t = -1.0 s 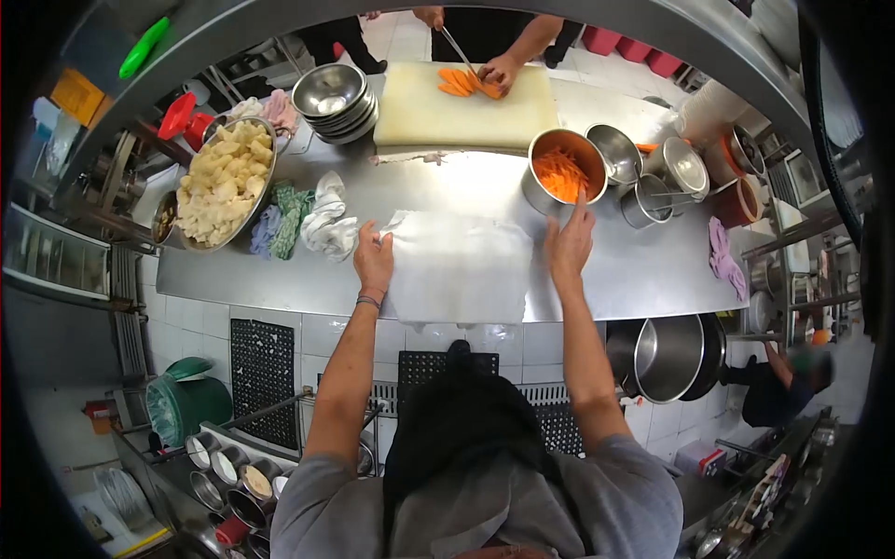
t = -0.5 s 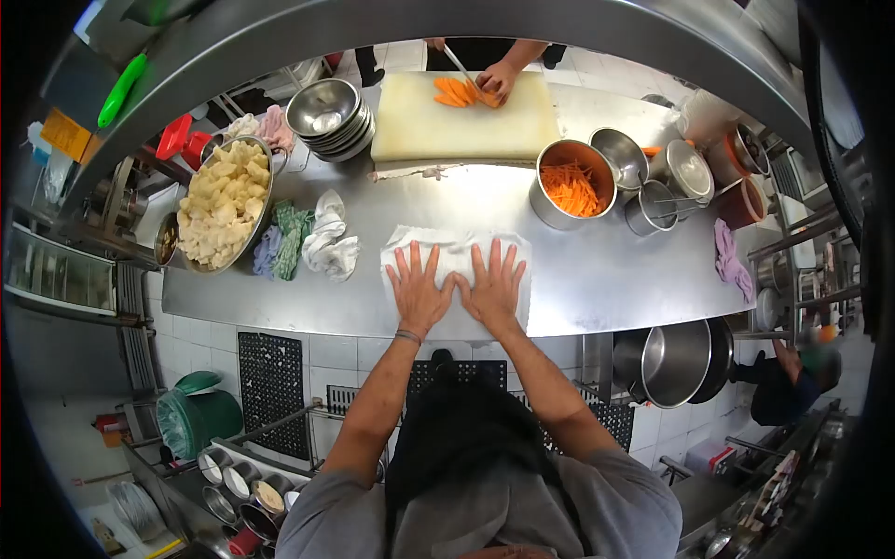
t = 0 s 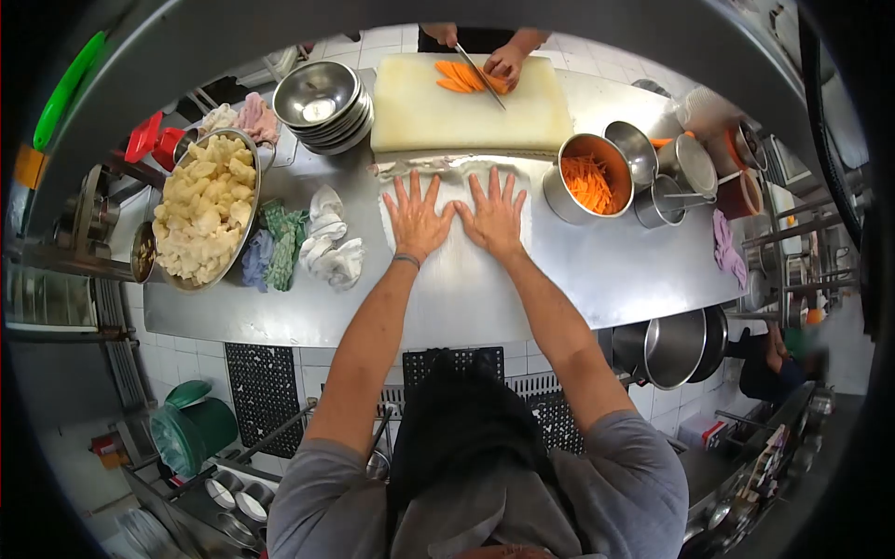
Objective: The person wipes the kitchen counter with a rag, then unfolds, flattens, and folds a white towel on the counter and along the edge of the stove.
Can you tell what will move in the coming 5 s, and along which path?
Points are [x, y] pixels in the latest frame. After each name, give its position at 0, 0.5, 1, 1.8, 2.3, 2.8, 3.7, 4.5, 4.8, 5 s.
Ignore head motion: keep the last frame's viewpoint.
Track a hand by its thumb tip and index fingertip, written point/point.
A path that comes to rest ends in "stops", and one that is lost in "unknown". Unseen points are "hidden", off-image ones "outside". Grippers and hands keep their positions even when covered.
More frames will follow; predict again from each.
white towel: [457, 252] [458, 252] [458, 252] [454, 291] [452, 252] [463, 244] [471, 219] [427, 262] [480, 203] [488, 204]
left hand: [453, 205]/[434, 178] [412, 371]/[405, 369] [444, 385]/[437, 379] [395, 409]/[403, 410] [357, 234]/[360, 235] [376, 162]/[388, 160] [406, 221]/[412, 207] [311, 232]/[310, 230] [319, 233]/[319, 229] [362, 233]/[357, 227]
right hand: [459, 205]/[476, 176] [519, 372]/[525, 356] [488, 372]/[492, 366] [557, 357]/[556, 357] [539, 221]/[538, 212] [506, 162]/[511, 153] [454, 278]/[467, 271] [644, 250]/[644, 238] [637, 223]/[635, 213] [623, 214]/[617, 209]

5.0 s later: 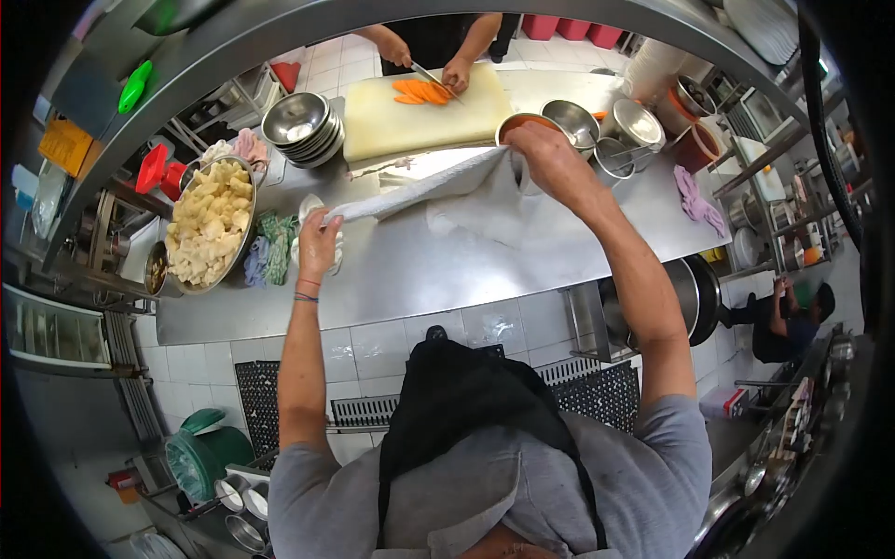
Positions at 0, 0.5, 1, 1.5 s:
white towel: [450, 193] [465, 196] [491, 199] [495, 198]
left hand: [336, 215]/[332, 212] [455, 259]/[463, 247] [523, 253]/[503, 243] [516, 245]/[491, 235]
right hand: [526, 148]/[519, 145] [526, 137]/[519, 132] [574, 144]/[563, 138] [593, 153]/[576, 147]

